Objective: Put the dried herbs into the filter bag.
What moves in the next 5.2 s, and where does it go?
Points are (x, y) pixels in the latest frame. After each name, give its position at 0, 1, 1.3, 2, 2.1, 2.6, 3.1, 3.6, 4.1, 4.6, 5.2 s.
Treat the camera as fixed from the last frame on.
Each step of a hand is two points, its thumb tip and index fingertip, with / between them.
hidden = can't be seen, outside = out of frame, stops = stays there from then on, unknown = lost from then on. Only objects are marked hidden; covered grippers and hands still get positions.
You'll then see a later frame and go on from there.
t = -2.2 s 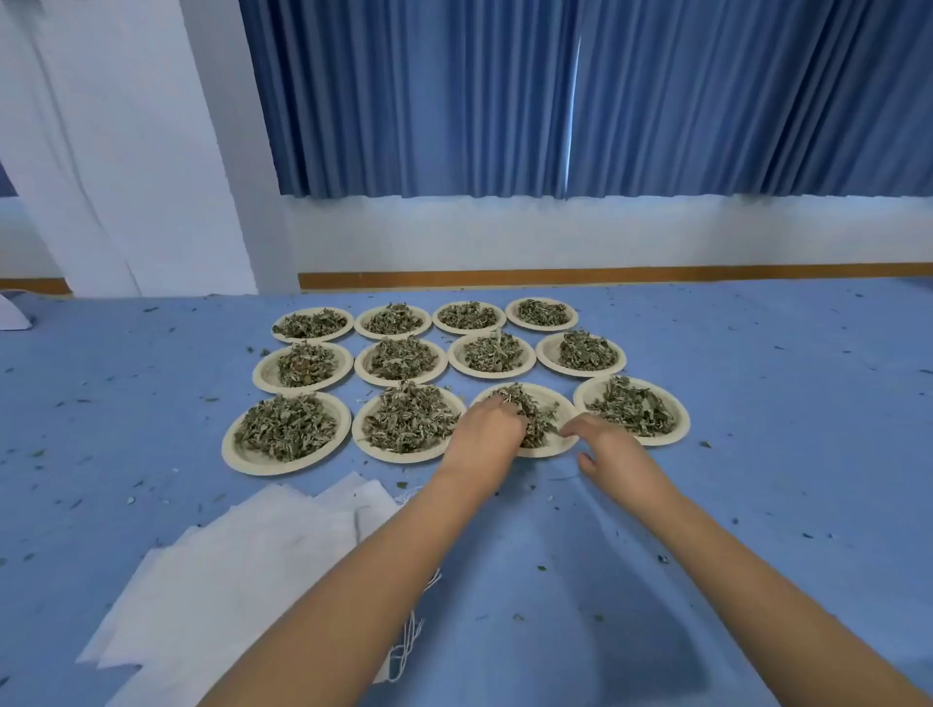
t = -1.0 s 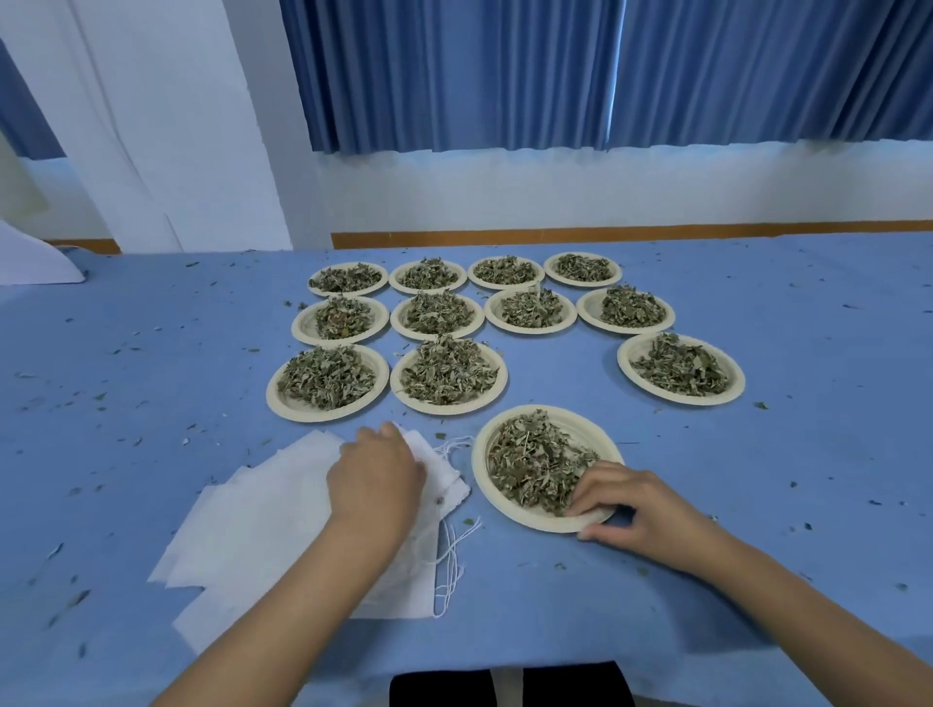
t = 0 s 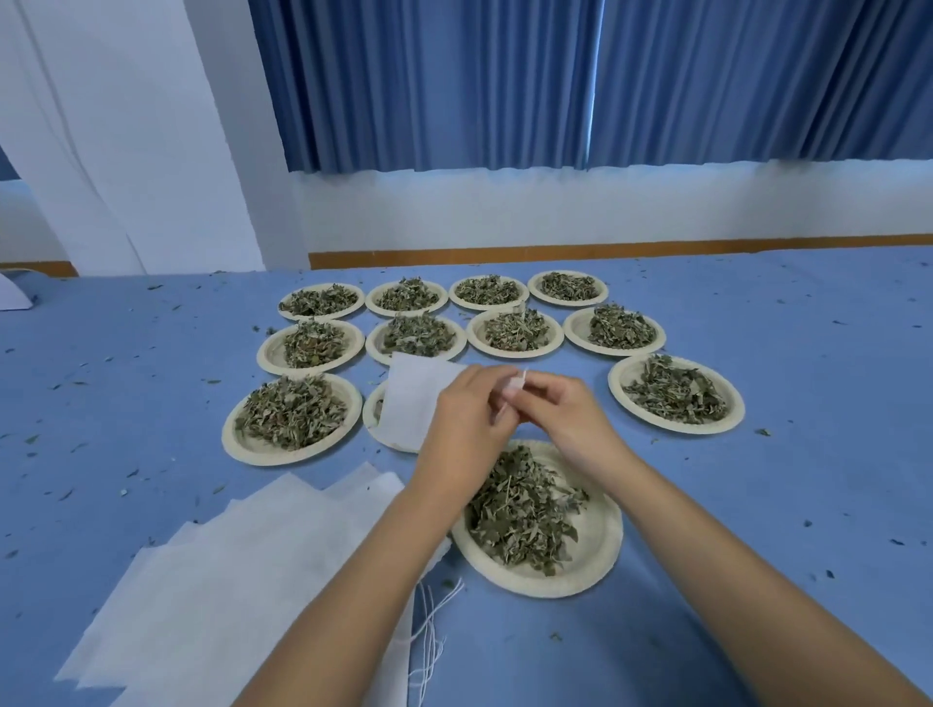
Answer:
white drawstring filter bag: (426, 401) (485, 434) (476, 421) (434, 366) (426, 336) (459, 438) (448, 449) (444, 436) (456, 457) (461, 443) (457, 437)
dried green herbs: (522, 510) (522, 510) (522, 510) (522, 510) (520, 509) (524, 498) (526, 488) (526, 489) (531, 500) stops
left hand: (509, 402)/(518, 367) (477, 397)/(478, 389) (508, 424)/(516, 410) (435, 369)/(440, 367) (426, 365)/(436, 363) (485, 442)/(498, 435) (484, 460)/(488, 452) (485, 467)/(490, 453) (496, 439)/(503, 432) (513, 437)/(516, 435) (508, 427)/(511, 427)
right hand: (503, 390)/(493, 398) (529, 405)/(540, 402) (516, 415)/(521, 403) (509, 498)/(492, 444) (497, 506)/(477, 460) (523, 462)/(519, 453) (518, 437)/(519, 429) (501, 464)/(502, 435) (531, 456)/(517, 451) (524, 460)/(508, 435) (523, 448)/(515, 438)

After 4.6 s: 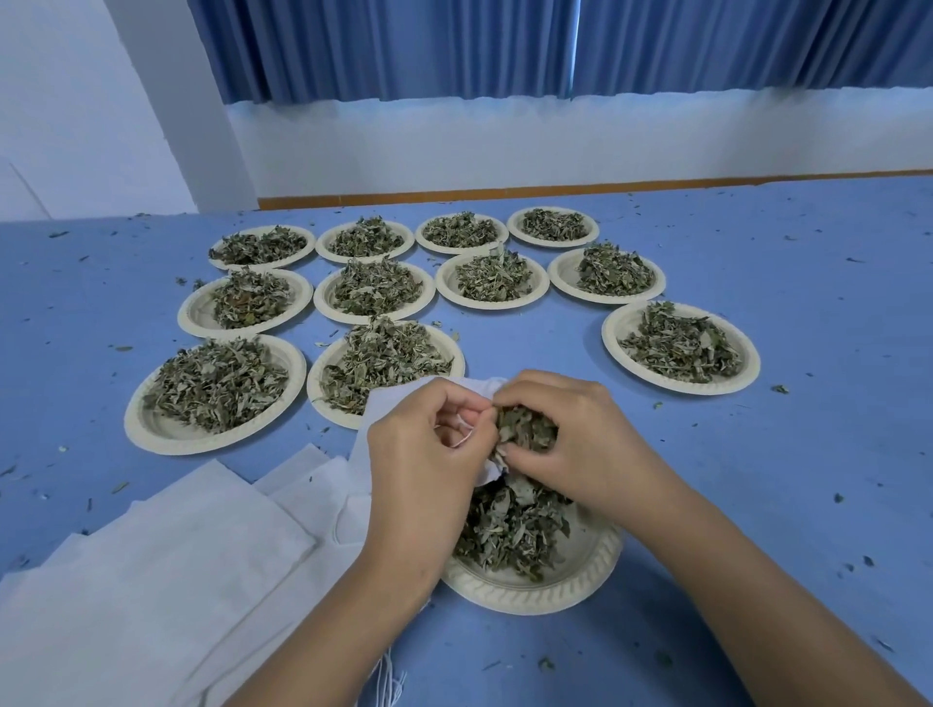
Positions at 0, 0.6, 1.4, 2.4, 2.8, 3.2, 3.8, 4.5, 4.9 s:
beige paper plate: (520, 516) (520, 516) (520, 516) (520, 516) (520, 516) (520, 516) (526, 497) (515, 509) (515, 509)
white drawstring filter bag: (423, 423) (416, 416) (457, 439) (470, 437) (471, 431) (478, 436) (437, 395) (427, 393) (426, 394)
dried green herbs: (515, 490) (513, 491) (504, 492) (505, 502) (502, 502) (502, 514) (524, 479) (553, 468) (553, 468)
left hand: (489, 413)/(493, 411) (483, 401)/(486, 402) (472, 383)/(474, 387) (486, 387)/(488, 385) (479, 381)/(477, 380) (487, 388)/(484, 387) (425, 350)/(426, 352) (410, 346)/(409, 346) (405, 346)/(406, 344)
right hand: (504, 439)/(484, 410) (502, 425)/(492, 414) (481, 431)/(470, 397) (491, 414)/(481, 437) (515, 395)/(471, 422) (484, 430)/(462, 447) (395, 599)/(399, 594) (420, 531)/(431, 533) (581, 383)/(580, 385)

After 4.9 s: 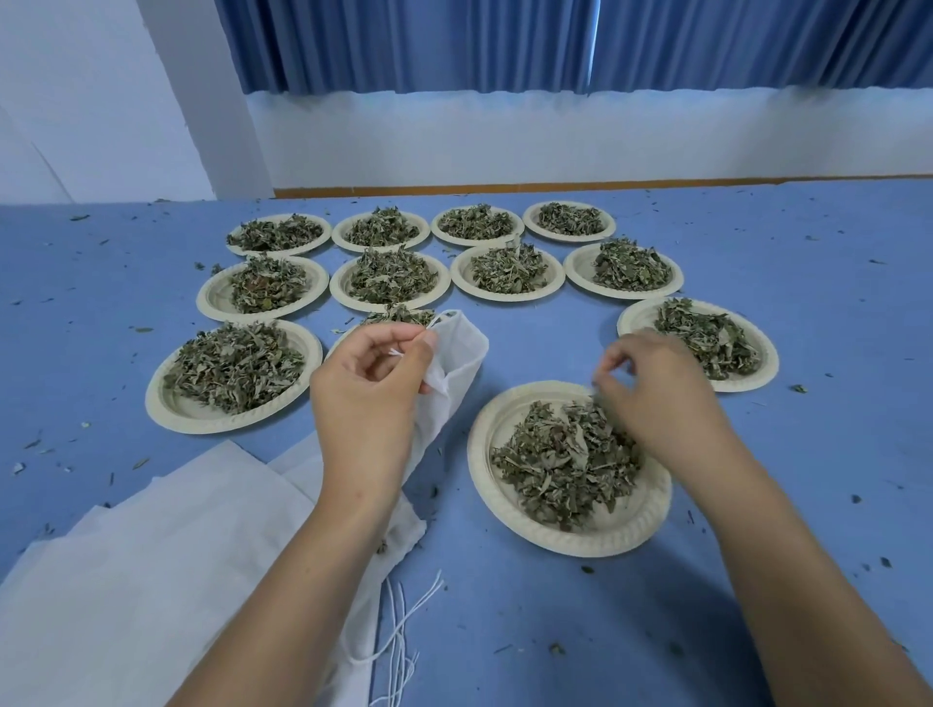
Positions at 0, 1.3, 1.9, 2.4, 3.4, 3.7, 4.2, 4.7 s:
white drawstring filter bag: (445, 379) (485, 415) (486, 436) (480, 426) (484, 419) (490, 432) (497, 434) (496, 419)
dried green herbs: (566, 462) (535, 452) (528, 475) (525, 469) (522, 480) (518, 498) (518, 496) (527, 488)
left hand: (425, 332)/(427, 329) (491, 378)/(491, 386) (507, 384)/(505, 398) (489, 372)/(487, 385) (482, 368)/(484, 376) (499, 377)/(498, 388) (501, 379)/(501, 390) (491, 372)/(493, 383)
right hand: (597, 375)/(596, 377) (557, 384)/(564, 354) (525, 410)/(510, 406) (528, 416)/(514, 399) (533, 389)/(514, 388) (509, 406)/(485, 428) (492, 417)/(475, 410) (518, 388)/(528, 392)

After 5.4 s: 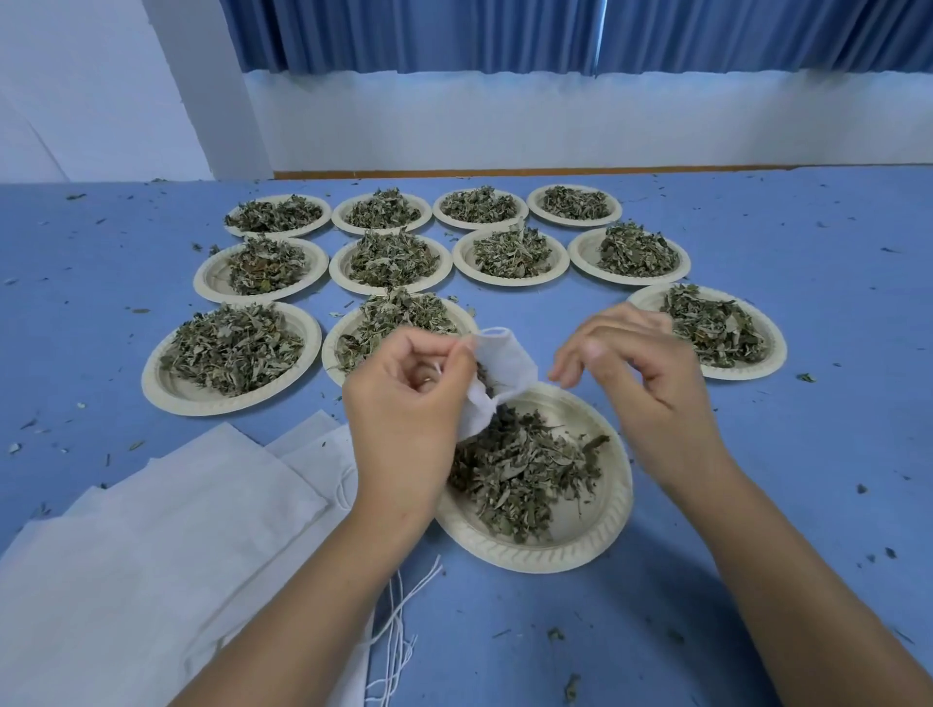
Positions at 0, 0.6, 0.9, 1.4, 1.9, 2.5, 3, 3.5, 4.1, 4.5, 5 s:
white drawstring filter bag: (488, 379) (465, 356) (494, 392) (501, 422) (490, 397) (493, 393) (500, 421) (492, 405) (484, 383) stops
dried green herbs: (522, 472) (523, 463) (535, 444) (530, 474) (523, 466) (523, 473) (522, 483) (520, 486) (510, 473) stops
left hand: (464, 339)/(467, 355) (439, 326)/(445, 337) (489, 358)/(490, 373) (512, 367)/(511, 385) (481, 348)/(481, 363) (480, 346)/(481, 366) (511, 365)/(506, 382) (500, 353)/(495, 370) (468, 341)/(469, 358) stops
right hand: (580, 340)/(556, 391) (522, 421)/(518, 407) (545, 380)/(547, 358) (513, 394)/(519, 399) (493, 416)/(512, 382) (521, 396)/(513, 350) (507, 385)/(508, 403) (513, 394)/(480, 411) (546, 451)/(519, 430) (551, 443)/(526, 444) (528, 461)/(496, 438)

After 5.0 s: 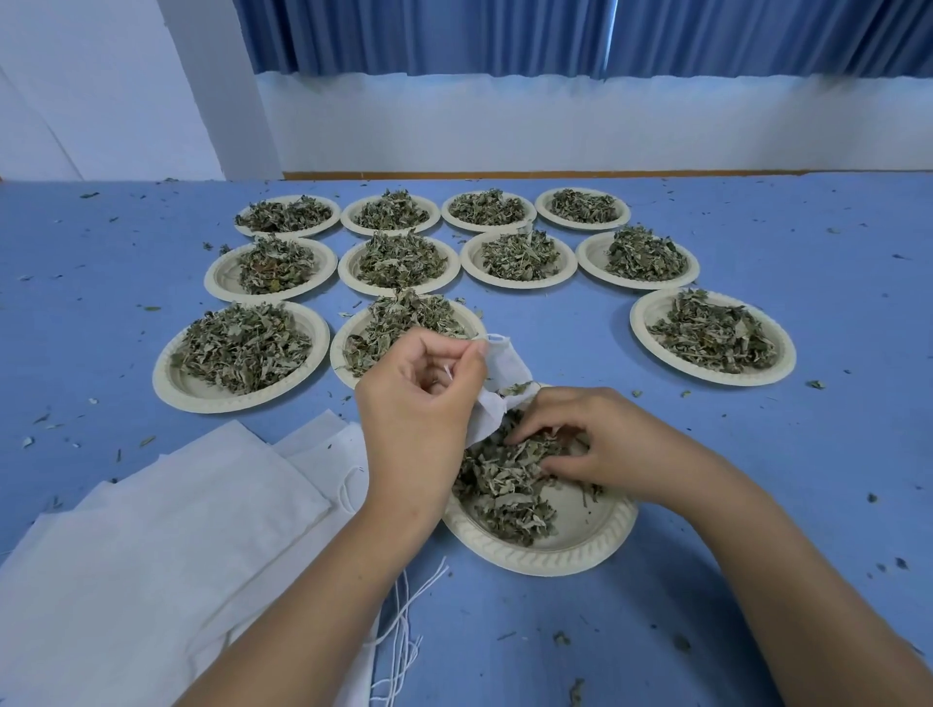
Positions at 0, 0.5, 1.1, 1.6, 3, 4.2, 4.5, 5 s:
white drawstring filter bag: (493, 386) (494, 386) (500, 416) (504, 418) (510, 414) (500, 386) (497, 386) (496, 400)
dried green herbs: (513, 475) (517, 475) (527, 446) (531, 455) (516, 494) (520, 459) (528, 450) (532, 459)
left hand: (476, 340)/(475, 361) (476, 342)/(477, 360) (507, 355)/(502, 378) (515, 363)/(514, 379) (524, 372)/(527, 382) (481, 343)/(479, 360) (479, 340)/(477, 359) (524, 368)/(524, 380)
right hand: (534, 464)/(502, 441) (529, 460)/(504, 440) (537, 396)/(550, 361) (547, 402)/(530, 392) (508, 412)/(486, 447) (535, 462)/(522, 451) (557, 416)/(550, 403) (523, 409)/(508, 384)

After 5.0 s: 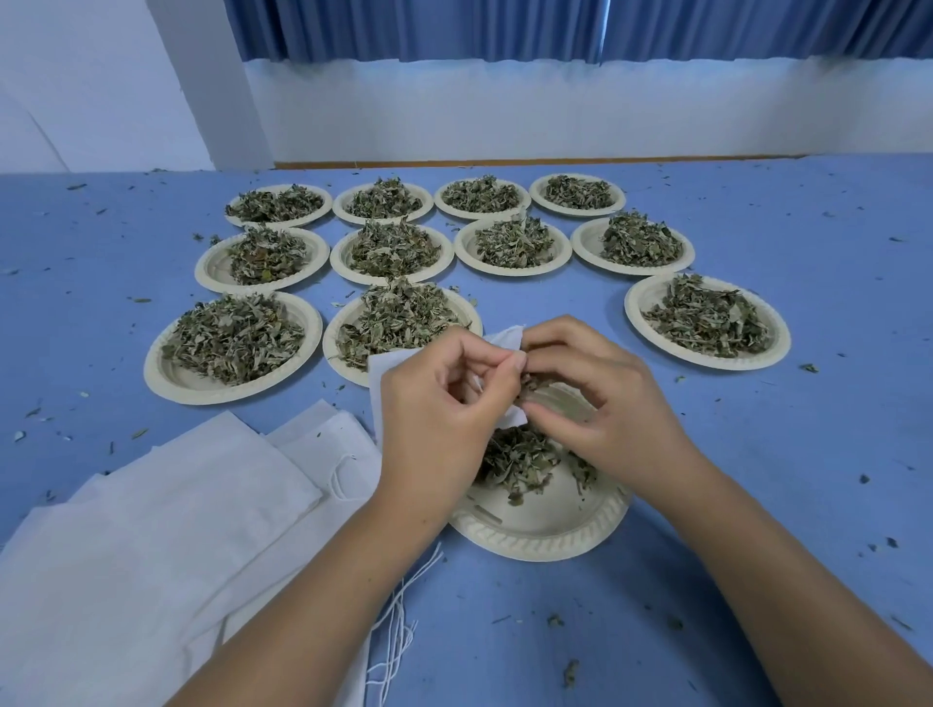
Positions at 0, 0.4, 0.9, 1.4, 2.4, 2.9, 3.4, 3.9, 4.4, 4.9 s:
white drawstring filter bag: (488, 386) (493, 387) (491, 370) (494, 369) (500, 402) (501, 408) (492, 385) (489, 365) (487, 369) (501, 408)
dried green herbs: (525, 445) (519, 455) (515, 447) (520, 459) (532, 437) (530, 447) (521, 450) (513, 476) (539, 441) (536, 450)
left hand: (516, 353)/(515, 366) (517, 352)/(516, 367) (472, 328)/(473, 344) (472, 329)/(473, 343) (512, 352)/(511, 365) (522, 359)/(516, 374) (485, 335)/(486, 350) (467, 323)/(466, 342) (471, 327)/(468, 344) (513, 352)/(512, 369)
right hand: (516, 395)/(501, 370) (516, 388)/(501, 402) (558, 353)/(554, 398) (496, 473)/(481, 461) (509, 396)/(514, 393) (519, 390)/(513, 391) (525, 389)/(504, 409) (492, 515)/(469, 488) (506, 452)/(508, 449) (511, 390)/(509, 392)

